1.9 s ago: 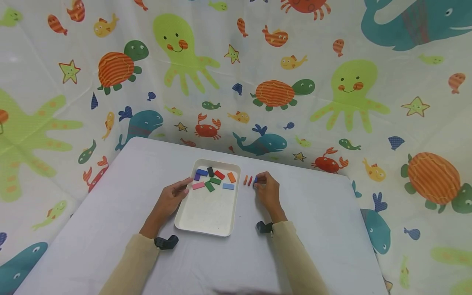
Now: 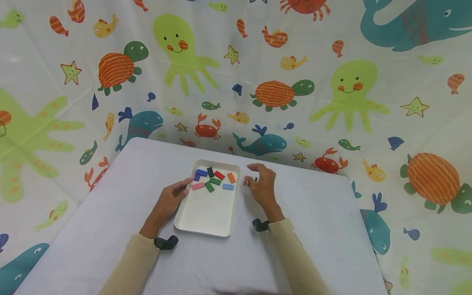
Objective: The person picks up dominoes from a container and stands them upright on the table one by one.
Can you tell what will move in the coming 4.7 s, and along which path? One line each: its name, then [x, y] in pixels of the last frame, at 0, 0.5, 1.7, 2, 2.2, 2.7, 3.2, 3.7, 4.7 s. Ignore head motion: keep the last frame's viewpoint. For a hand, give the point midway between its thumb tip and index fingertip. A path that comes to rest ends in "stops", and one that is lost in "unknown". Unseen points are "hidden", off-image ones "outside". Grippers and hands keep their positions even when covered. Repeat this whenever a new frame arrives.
right hand: [242, 171] [235, 172] [222, 181] [221, 182] [221, 184] [221, 185] [220, 186] [220, 187] [220, 183]

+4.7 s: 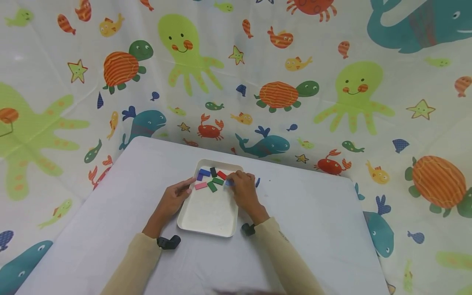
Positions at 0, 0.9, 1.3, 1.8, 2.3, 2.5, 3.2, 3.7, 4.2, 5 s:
light blue domino: [230, 183] [240, 174] [247, 173] [256, 170] [264, 171] [266, 170] [272, 171] [272, 174] [269, 178] [262, 183]
right hand: [223, 182] [233, 173] [242, 171] [251, 169] [259, 169] [262, 169] [267, 170] [268, 174] [265, 178] [260, 181]

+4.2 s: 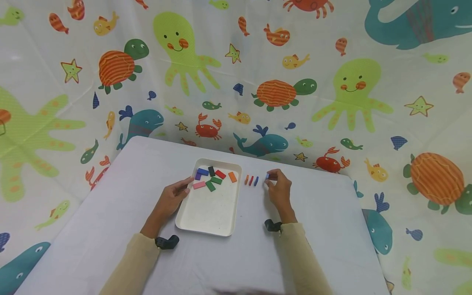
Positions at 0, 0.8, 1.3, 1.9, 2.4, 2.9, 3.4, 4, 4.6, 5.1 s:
right hand: [264, 176] [258, 180] [258, 180] [258, 177] [257, 172] [254, 168] [251, 166] [245, 166] [235, 166] [227, 168]

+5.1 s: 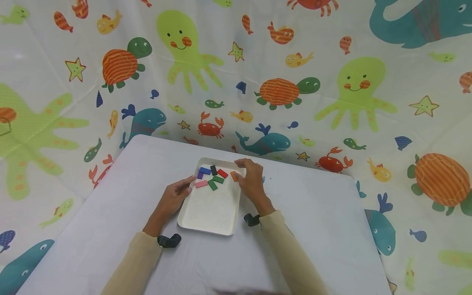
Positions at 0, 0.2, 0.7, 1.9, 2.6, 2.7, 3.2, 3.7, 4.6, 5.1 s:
green domino: [218, 179] [218, 179] [218, 179] [218, 179] [217, 180] [217, 180] [217, 181] [216, 180] [221, 172] [226, 169]
right hand: [230, 167] [227, 168] [220, 167] [211, 172] [211, 177] [211, 177] [210, 180] [210, 179] [214, 171] [218, 168]

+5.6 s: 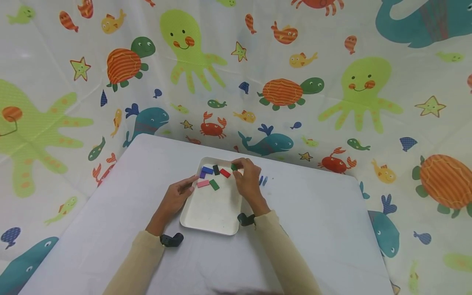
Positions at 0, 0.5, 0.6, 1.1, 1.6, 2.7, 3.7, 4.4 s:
green domino: [235, 167] [246, 164] [249, 164] [261, 164] [269, 166] [272, 176] [270, 181] [270, 181]
right hand: [228, 166] [242, 163] [245, 163] [257, 164] [266, 165] [269, 174] [268, 180] [268, 180]

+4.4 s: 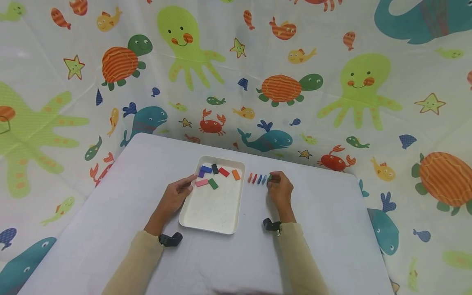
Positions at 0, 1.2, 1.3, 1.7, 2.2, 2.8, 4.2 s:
right hand: [267, 178] [259, 162] [256, 161] [246, 161] [232, 166] [229, 167] [224, 171]

